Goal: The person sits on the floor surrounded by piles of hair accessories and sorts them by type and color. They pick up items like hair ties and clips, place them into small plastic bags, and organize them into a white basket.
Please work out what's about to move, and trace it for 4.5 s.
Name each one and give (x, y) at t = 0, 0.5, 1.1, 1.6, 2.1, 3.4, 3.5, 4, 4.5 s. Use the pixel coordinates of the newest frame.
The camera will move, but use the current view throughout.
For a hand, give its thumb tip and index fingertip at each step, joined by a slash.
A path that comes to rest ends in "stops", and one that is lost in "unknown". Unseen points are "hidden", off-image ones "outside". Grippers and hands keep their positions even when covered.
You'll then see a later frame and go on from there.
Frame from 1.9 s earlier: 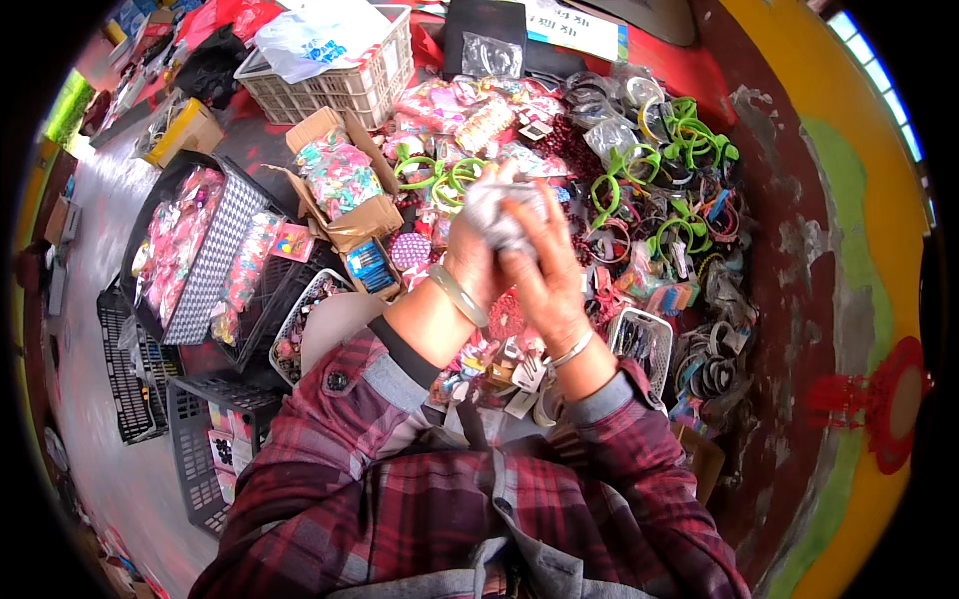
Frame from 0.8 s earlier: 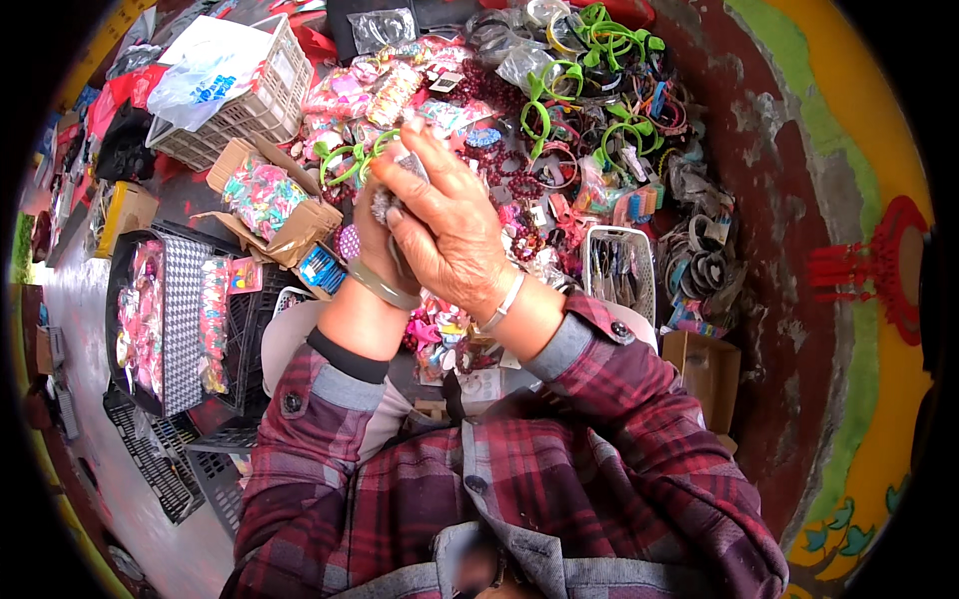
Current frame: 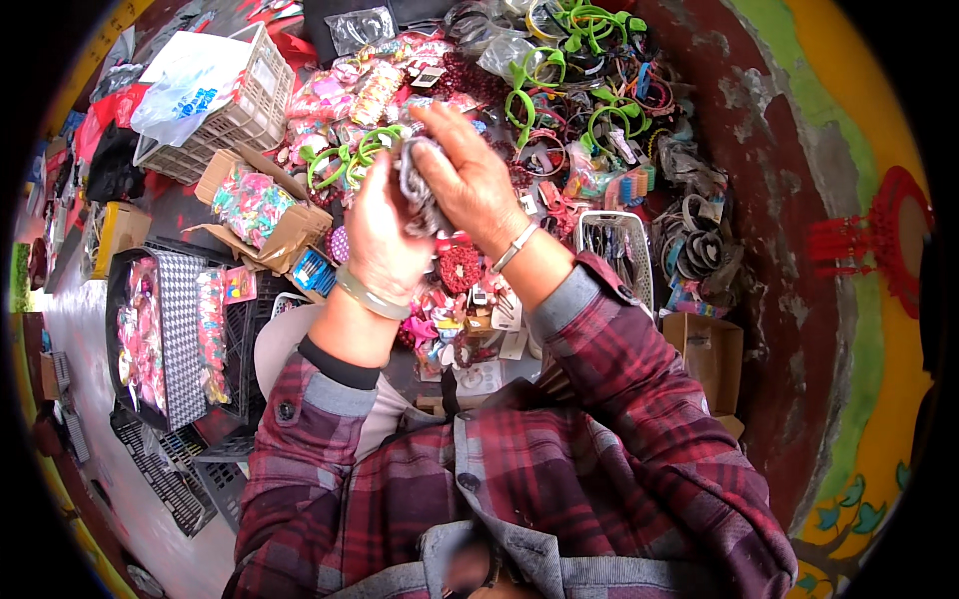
grey cloth: (421, 187) (449, 165) (391, 160) (503, 141) (509, 134) (566, 172) (577, 148) (551, 155) (511, 190)
bunch of beaded hair ties: hidden (422, 140) (421, 157) (421, 171) (438, 181) (425, 165) (417, 158) (389, 169) (437, 185)
left hand: (379, 154)/(417, 134) (381, 145)/(428, 122) (341, 145)/(387, 121) (350, 154)/(394, 128) (375, 153)/(429, 128) (371, 136)/(422, 111) (362, 136)/(414, 107) (350, 155)/(408, 129) (414, 154)/(447, 143)
right hand: (417, 155)/(420, 113) (465, 110)/(441, 90) (409, 174)/(417, 125) (545, 90)/(505, 61) (557, 79)/(513, 47) (619, 118)/(582, 95) (601, 110)/(562, 95) (587, 120)/(531, 97) (464, 182)/(466, 168)

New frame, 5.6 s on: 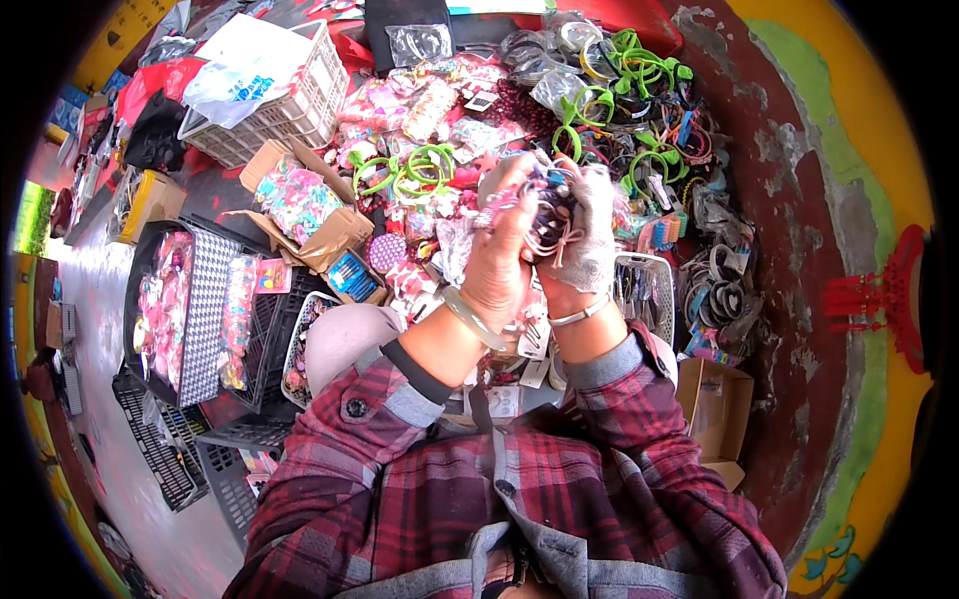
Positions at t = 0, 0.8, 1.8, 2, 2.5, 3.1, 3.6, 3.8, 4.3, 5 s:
grey cloth: (589, 225) (584, 218) (540, 228) (540, 227) (534, 235) (585, 220) (614, 217) (616, 217) (595, 199) (576, 211)
bunch of beaded hair ties: (545, 213) (542, 226) (490, 221) (484, 220) (487, 212) (491, 202) (490, 198) (484, 195) (482, 191) (519, 213)
left hand: (524, 199)/(538, 167) (514, 207)/(537, 174) (484, 183)/(513, 171) (468, 180)/(504, 170) (480, 191)/(513, 185) (460, 175)/(487, 161) (461, 170)/(476, 166) (452, 170)/(463, 170) (444, 168)/(471, 160) (548, 210)/(545, 183)
right hand: (591, 179)/(566, 161) (547, 177)/(548, 174) (496, 203)/(498, 201) (497, 201)/(500, 198) (498, 212)/(499, 207) (593, 171)/(562, 161) (598, 190)/(605, 169) (613, 183)/(630, 171) (565, 173)/(567, 147) (564, 173)/(557, 166)

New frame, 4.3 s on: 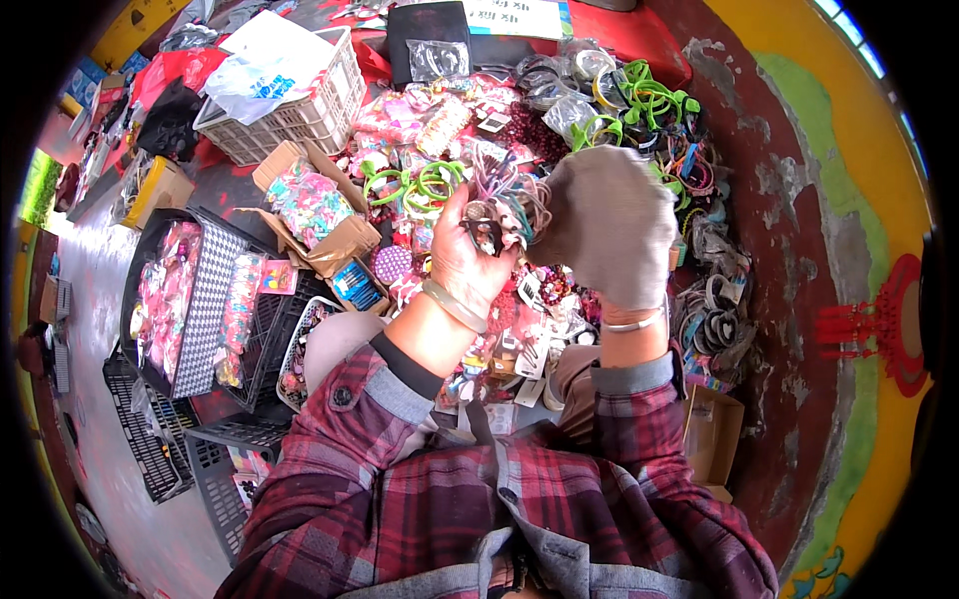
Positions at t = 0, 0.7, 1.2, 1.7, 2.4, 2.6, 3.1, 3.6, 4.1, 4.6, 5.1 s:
grey cloth: (608, 225) (587, 235) (591, 240) (594, 234) (579, 234) (568, 245) (568, 232) (555, 227) (558, 220) (547, 238) (562, 235)
bunch of beaded hair ties: (502, 210) (535, 233) (557, 250) (560, 240) (548, 233) (561, 227) (598, 216) (582, 212) (530, 205) hidden hidden
left hand: (468, 184)/(494, 179) (563, 232)/(562, 207) (549, 205)/(558, 189) (565, 256)/(565, 204) (552, 235)/(557, 179) (500, 181)/(518, 168) (553, 234)/(564, 213) (526, 205)/(542, 193) (505, 193)/(549, 186) (489, 204)/(522, 203) (524, 223)/(545, 219)
right hand: (582, 199)/(586, 174) (579, 198)/(572, 191) (583, 196)/(564, 194) (580, 200)/(564, 198) (573, 194)/(559, 182) (586, 186)/(571, 181) (625, 183)/(608, 175) (615, 178)/(579, 172) (542, 195)/(537, 191) (539, 192)/(519, 195) (539, 204)/(536, 187)

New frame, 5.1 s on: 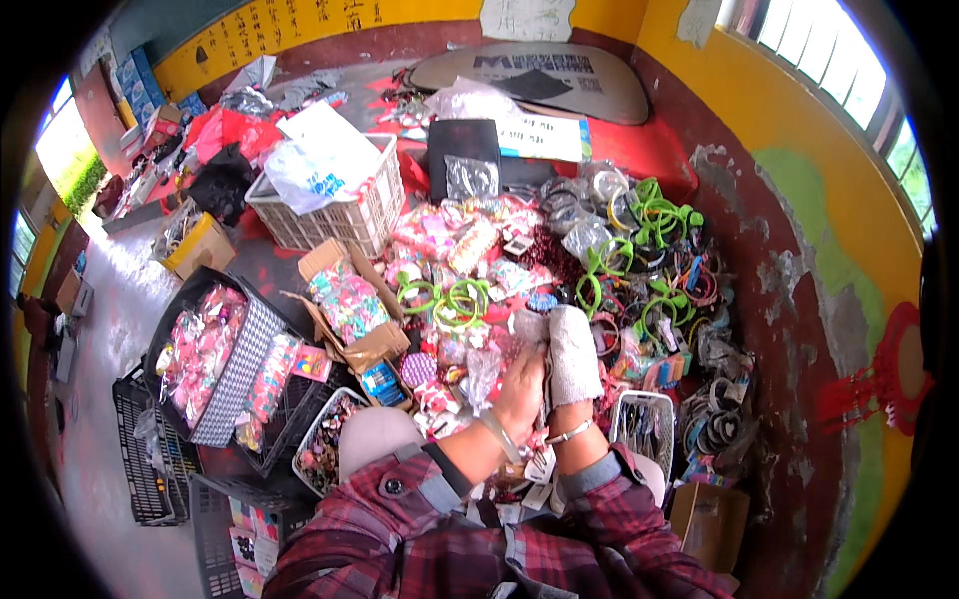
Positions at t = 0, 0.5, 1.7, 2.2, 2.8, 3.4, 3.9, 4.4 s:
grey cloth: (569, 355) (549, 361) (545, 344) (558, 355) (549, 363) (559, 360) (538, 359) (565, 368)
bunch of beaded hair ties: hidden hidden (531, 341) (541, 342) (540, 344) (549, 390) (530, 351) (572, 341)
left hand: (539, 345)/(556, 341) (515, 335)/(534, 330) (505, 316)/(541, 309) (509, 313)/(544, 306) (510, 315)/(541, 304) (532, 352)/(559, 342) (519, 332)/(544, 311) (548, 364)/(552, 331)
right hand: (552, 329)/(550, 314) (530, 333)/(528, 327) (557, 328)/(550, 304) (597, 314)/(582, 314) (615, 317)/(600, 322) (598, 330)/(575, 319) (566, 343)/(555, 307) (610, 326)/(579, 312)

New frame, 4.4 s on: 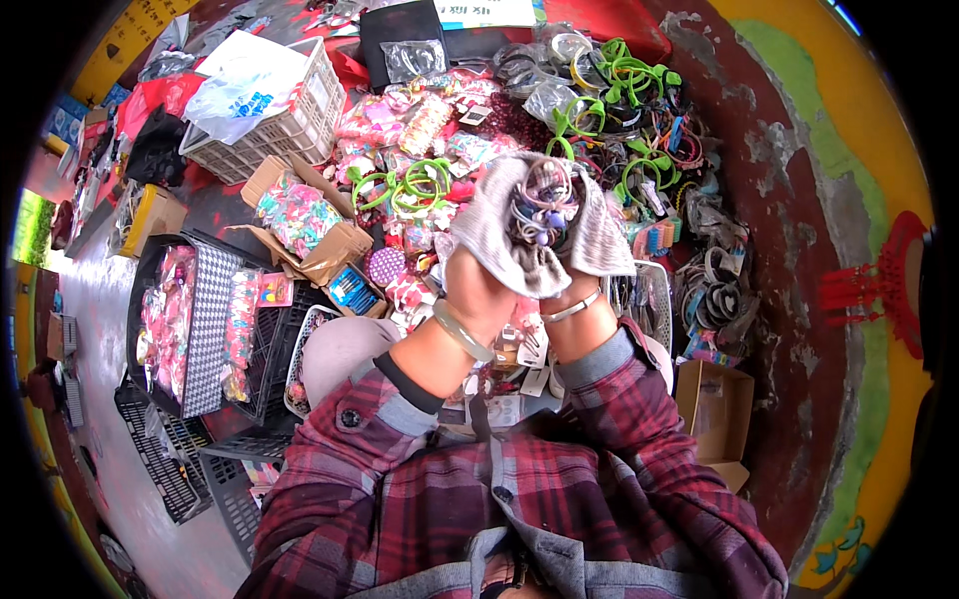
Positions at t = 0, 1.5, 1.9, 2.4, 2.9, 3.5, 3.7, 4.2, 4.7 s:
grey cloth: (536, 237) (548, 190) (573, 184) (536, 245) (563, 277) (553, 285) (553, 285) (554, 294) (548, 304)
bunch of beaded hair ties: (542, 205) (466, 183) (452, 178) (308, 279) (246, 472) (315, 382) (327, 370) (327, 370) hidden
left hand: (513, 233)/(513, 194) (410, 160)/(476, 140) (395, 155)/(449, 128) (236, 297)/(274, 256) (225, 480)/(227, 461) (281, 391)/(287, 384) (287, 393)/(292, 387) (356, 388)/(347, 380) (323, 348)/(320, 345)
right hand: (586, 182)/(545, 169) (609, 175)/(560, 146) (642, 177)/(606, 141) (590, 227)/(554, 208) (593, 251)/(580, 239) (583, 257)/(575, 252) (582, 260)/(580, 256) (579, 264)/(577, 260) (570, 272)/(561, 266)

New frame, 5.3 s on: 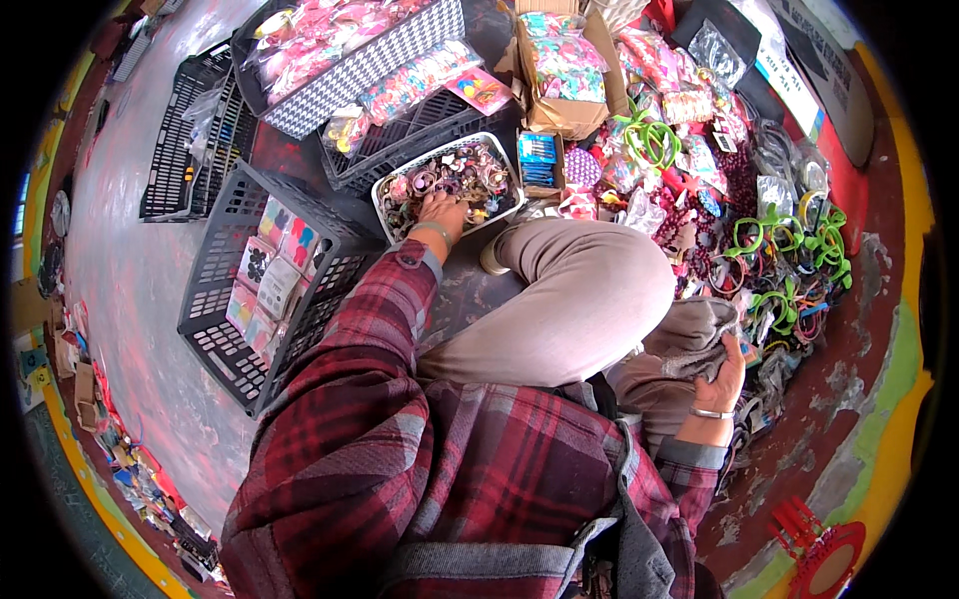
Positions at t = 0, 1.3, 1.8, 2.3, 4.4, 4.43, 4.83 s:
grey cloth: (694, 335) (688, 336) (687, 336) (684, 335) (727, 423) (735, 428) (678, 430)
left hand: (456, 214)/(465, 204) (431, 178)/(434, 170) (416, 205)/(412, 190) (437, 179)/(435, 173) (561, 118)/(568, 104) (601, 106)/(610, 91) (647, 246)/(650, 222)
right hand: (726, 332)/(720, 321) (719, 333)/(714, 321) (717, 332)/(711, 321) (714, 331)/(709, 319) (758, 449)/(761, 410) (764, 454)/(766, 411) (695, 421)/(697, 395)

